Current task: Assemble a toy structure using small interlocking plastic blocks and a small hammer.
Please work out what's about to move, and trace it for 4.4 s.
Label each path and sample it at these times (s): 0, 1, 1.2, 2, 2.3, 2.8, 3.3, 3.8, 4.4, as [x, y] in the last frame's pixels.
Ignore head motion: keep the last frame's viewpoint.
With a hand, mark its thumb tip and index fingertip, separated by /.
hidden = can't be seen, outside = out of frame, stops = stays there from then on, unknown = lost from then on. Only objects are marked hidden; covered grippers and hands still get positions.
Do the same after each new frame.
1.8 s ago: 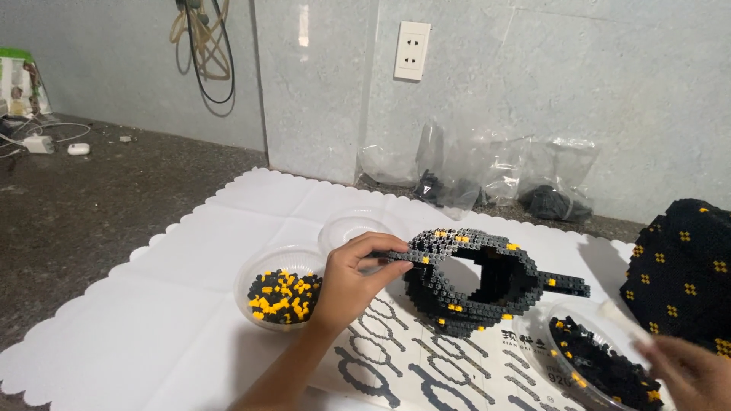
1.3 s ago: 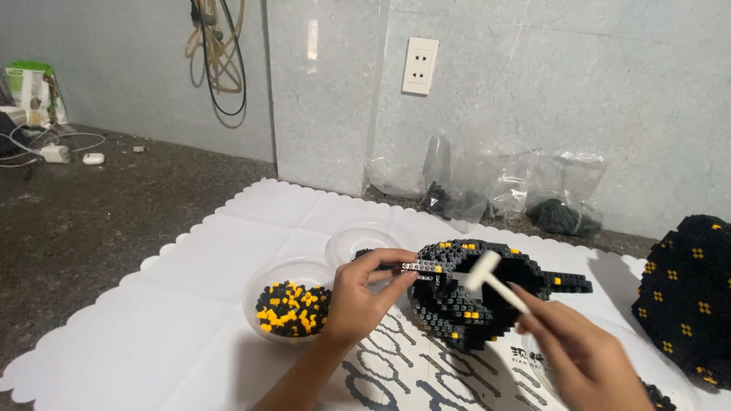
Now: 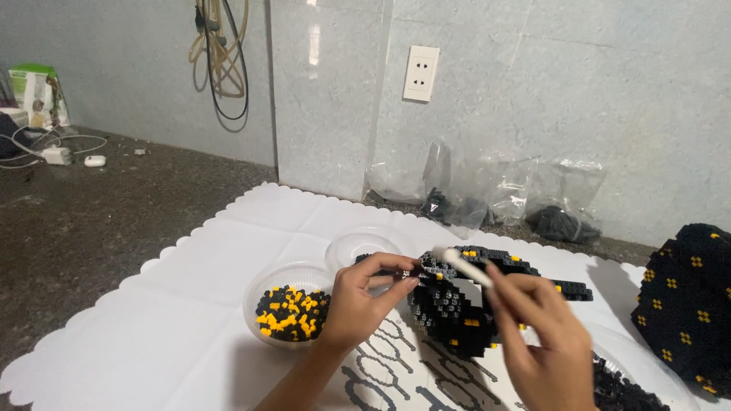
small white hammer: [463, 265] [439, 285] [432, 289] [438, 289] [450, 287] [446, 286] [445, 285] [452, 285] [442, 290]
right hand: [489, 299]/[489, 264] [457, 321]/[455, 292] [454, 322]/[452, 296] [455, 333]/[453, 298] [463, 333]/[469, 299] [460, 332]/[466, 297] [461, 334]/[466, 299] [463, 335]/[470, 297] [458, 333]/[463, 302]

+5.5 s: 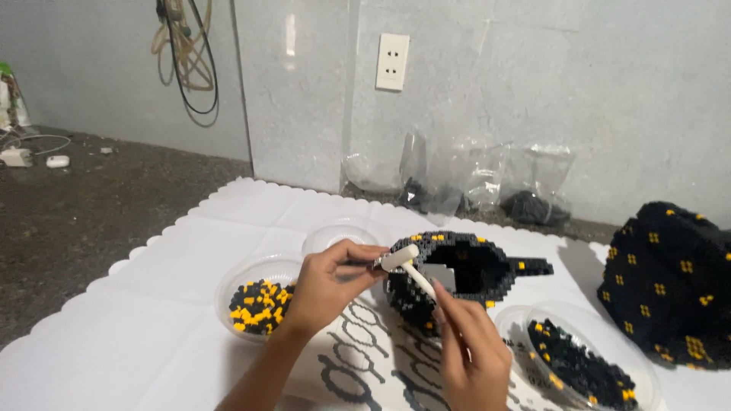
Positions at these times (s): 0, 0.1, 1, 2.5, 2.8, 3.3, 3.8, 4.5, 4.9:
black and yellow hollow block structure with two side fins: [450, 276] [451, 280] [451, 289] [452, 291] [452, 290] [451, 290] [450, 289] [454, 291] [467, 294]
small white hammer: [413, 272] [423, 273] [617, 378] stops
left hand: [384, 277]/[381, 262] [384, 279]/[381, 264] [377, 279]/[370, 270] [279, 295]/[306, 301] [293, 283]/[310, 291] [306, 237]/[313, 247] [347, 248]/[361, 236] [367, 271]/[369, 260] [379, 268]/[383, 258]
right hand: [437, 317]/[438, 282] [450, 318]/[450, 289] [564, 253]/[544, 227] [533, 268]/[516, 269] [536, 268]/[520, 270] [592, 263]/[522, 274] [566, 262]/[521, 280] [550, 266]/[523, 280] [543, 291]/[534, 263]

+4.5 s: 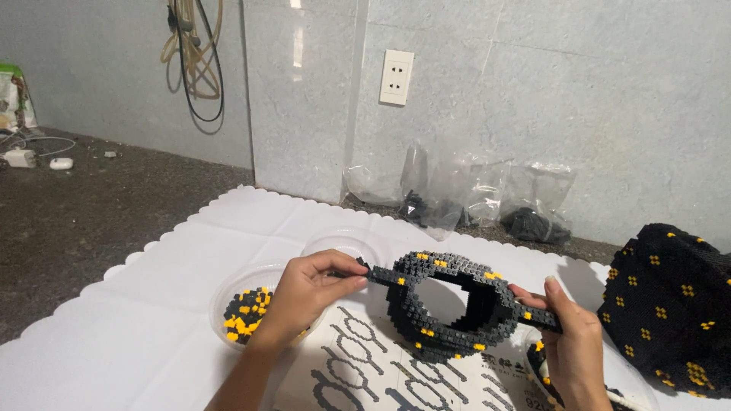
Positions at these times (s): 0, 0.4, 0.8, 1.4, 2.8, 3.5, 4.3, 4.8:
black and yellow hollow block structure with two side fins: [452, 305] [465, 309] stops
left hand: [366, 283]/[368, 272] [378, 280]/[383, 270] [383, 282]/[385, 273] [384, 284]/[387, 283] [386, 286]/[384, 288] [388, 289]/[382, 297] stops
right hand: [548, 282]/[521, 295] [541, 307]/[533, 278] [520, 328]/[503, 289] stops

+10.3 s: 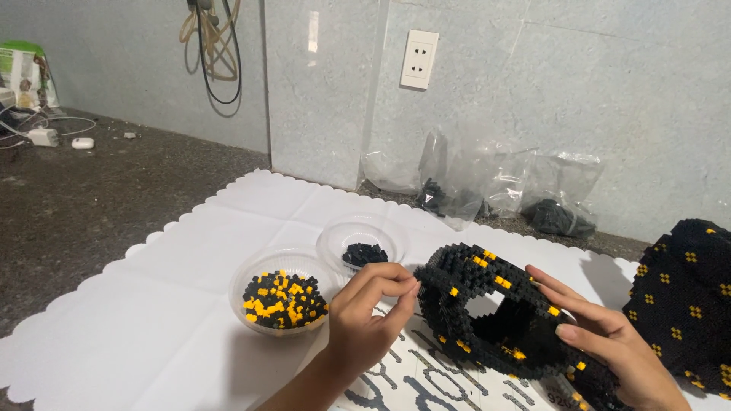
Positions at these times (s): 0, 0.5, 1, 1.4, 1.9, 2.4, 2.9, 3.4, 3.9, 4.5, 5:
black and yellow hollow block structure with two side fins: [493, 311] [493, 311] [493, 311] [492, 311] [491, 311] [490, 311] [487, 308] [489, 309] [490, 315] [498, 340] [487, 303]
left hand: [413, 283]/[409, 294] [413, 282]/[408, 293] [412, 281]/[407, 292] [412, 281]/[406, 293] [408, 283]/[403, 295] [405, 281]/[399, 294] [403, 281]/[396, 293] [399, 264]/[407, 248] [403, 271]/[412, 260] [415, 278]/[425, 274] [395, 255]/[413, 250]
right hand: [555, 323]/[533, 285] [553, 322]/[530, 285] [554, 324]/[531, 286] [553, 325]/[532, 288] [554, 330]/[532, 291] [554, 330]/[533, 290] [549, 331]/[528, 290] [552, 327]/[531, 288] [600, 295]/[584, 290] [525, 349]/[533, 302] [583, 340]/[577, 304]

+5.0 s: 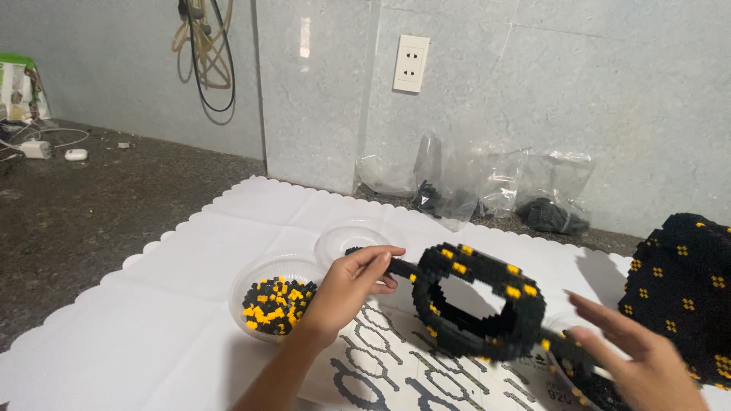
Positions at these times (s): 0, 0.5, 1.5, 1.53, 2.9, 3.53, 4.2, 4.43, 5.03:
black and yellow hollow block structure with two side fins: [477, 301] [475, 296] [474, 286] [473, 285] [469, 280] [468, 286] [469, 280] [470, 282] [467, 286]
small white hammer: [601, 372] [588, 366] [450, 285] [450, 286] [426, 295] [418, 309] [419, 309] [421, 313] [642, 312]
left hand: [387, 257]/[404, 251] [390, 258]/[404, 257] [404, 268]/[410, 265] [403, 269]/[410, 265] [405, 272]/[415, 267] [403, 276]/[412, 270] [403, 276]/[411, 270] [403, 278]/[411, 269] [393, 274]/[404, 267]
right hand: [573, 335]/[567, 299] [615, 390]/[606, 371] [479, 325]/[466, 309] [479, 325]/[468, 306] [461, 334]/[449, 317] [457, 342]/[446, 326] [443, 346]/[437, 319] [453, 350]/[450, 322] [654, 351]/[654, 333]

